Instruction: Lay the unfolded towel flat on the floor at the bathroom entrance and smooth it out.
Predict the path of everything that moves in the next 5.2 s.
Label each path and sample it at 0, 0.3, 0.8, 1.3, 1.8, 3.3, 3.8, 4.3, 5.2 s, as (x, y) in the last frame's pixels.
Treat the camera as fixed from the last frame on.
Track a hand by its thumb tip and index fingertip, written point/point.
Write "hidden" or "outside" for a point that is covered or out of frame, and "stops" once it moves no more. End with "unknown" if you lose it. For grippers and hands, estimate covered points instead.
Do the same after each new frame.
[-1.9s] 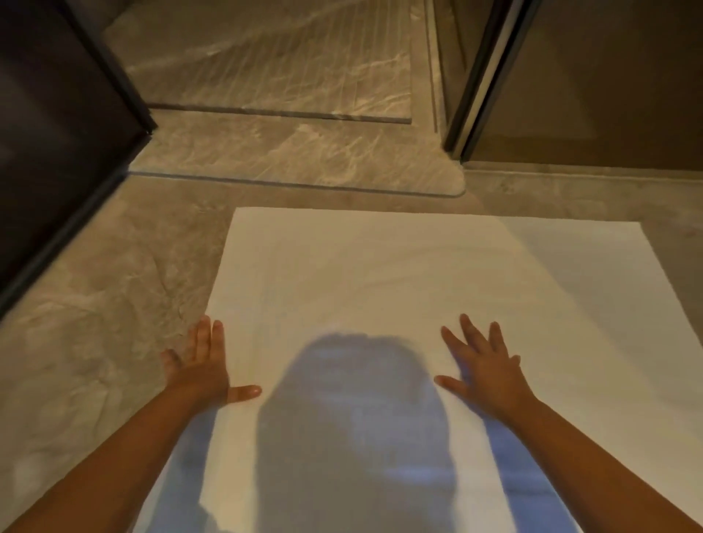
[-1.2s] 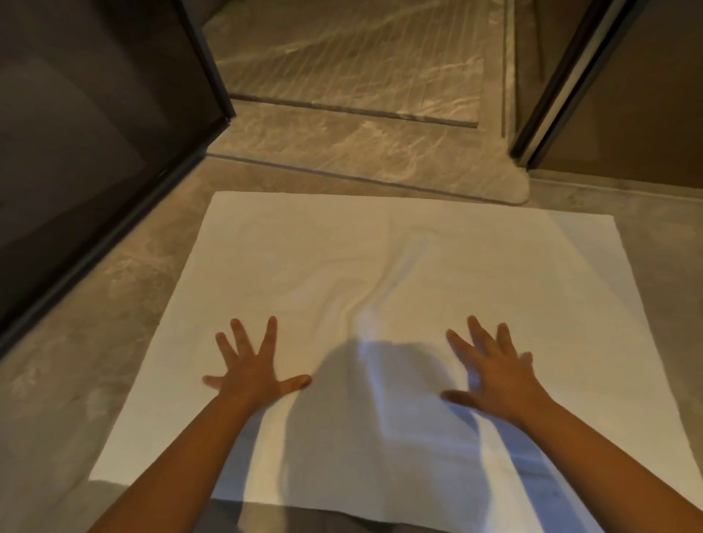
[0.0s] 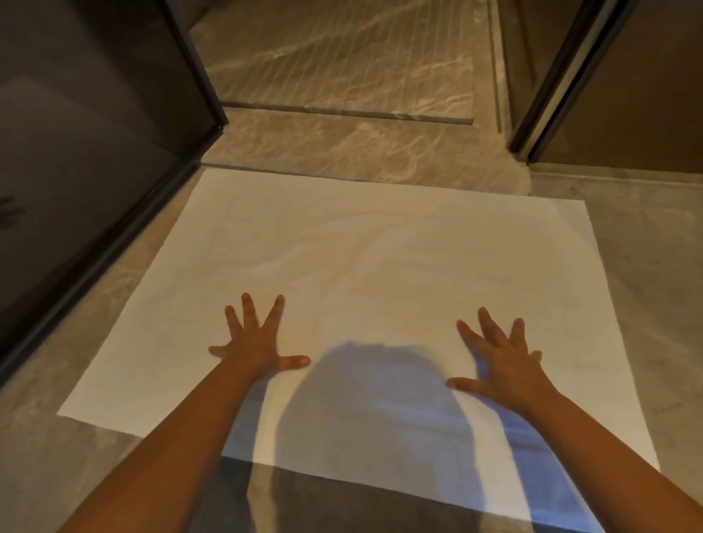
white towel: (377, 313) (362, 310) (339, 305) (338, 307) (335, 312) (331, 286) (328, 276) (316, 270) (321, 263)
left hand: (310, 360)/(280, 295) (294, 356)/(265, 291) (268, 350)/(245, 287) (299, 377)/(271, 307) (294, 384)/(265, 311) (195, 209)/(191, 172) (234, 251)/(231, 207) (236, 245)/(231, 200) (252, 235)/(239, 195)
right hand: (446, 380)/(462, 317) (428, 374)/(443, 313) (402, 369)/(417, 310) (426, 380)/(442, 317) (425, 384)/(438, 320) (325, 224)/(332, 186) (324, 255)/(347, 220) (323, 249)/(349, 216) (397, 232)/(415, 208)

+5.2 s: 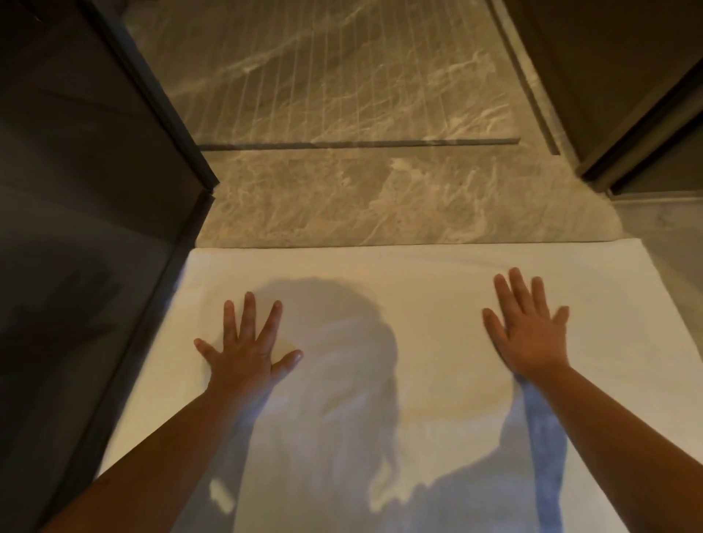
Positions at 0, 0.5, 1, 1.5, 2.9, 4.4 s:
white towel: (420, 387) (430, 402) (445, 401) (451, 413) (426, 470) (426, 470)
left hand: (298, 347)/(272, 298) (370, 378)/(343, 337) (446, 390)/(420, 349) (439, 385)/(420, 339) outside/(482, 472) outside
right hand: (488, 311)/(501, 275) (474, 355)/(480, 312) (477, 310)/(480, 270) (563, 312)/(575, 281) outside outside

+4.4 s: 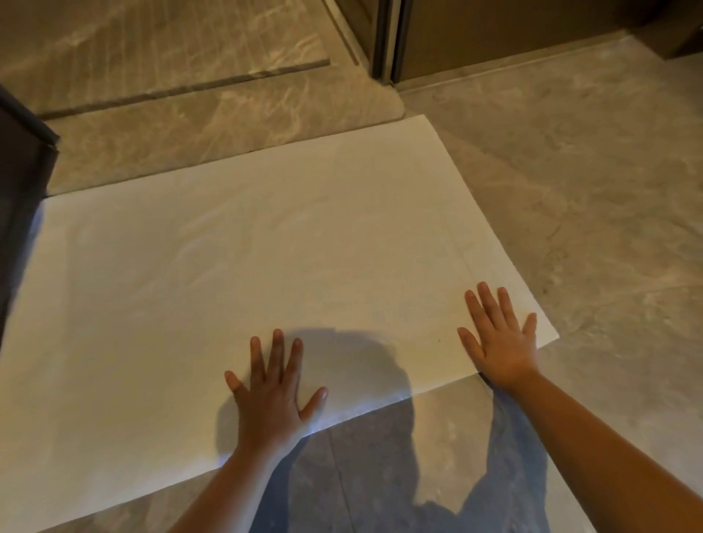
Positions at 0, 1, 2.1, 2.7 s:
left hand: (324, 378)/(296, 354) (131, 438)/(112, 395) (116, 369)/(78, 338) (118, 371)/(90, 338)
right hand: (462, 327)/(474, 290) (202, 429)/(187, 381) (190, 254)/(186, 224) (277, 278)/(278, 246)

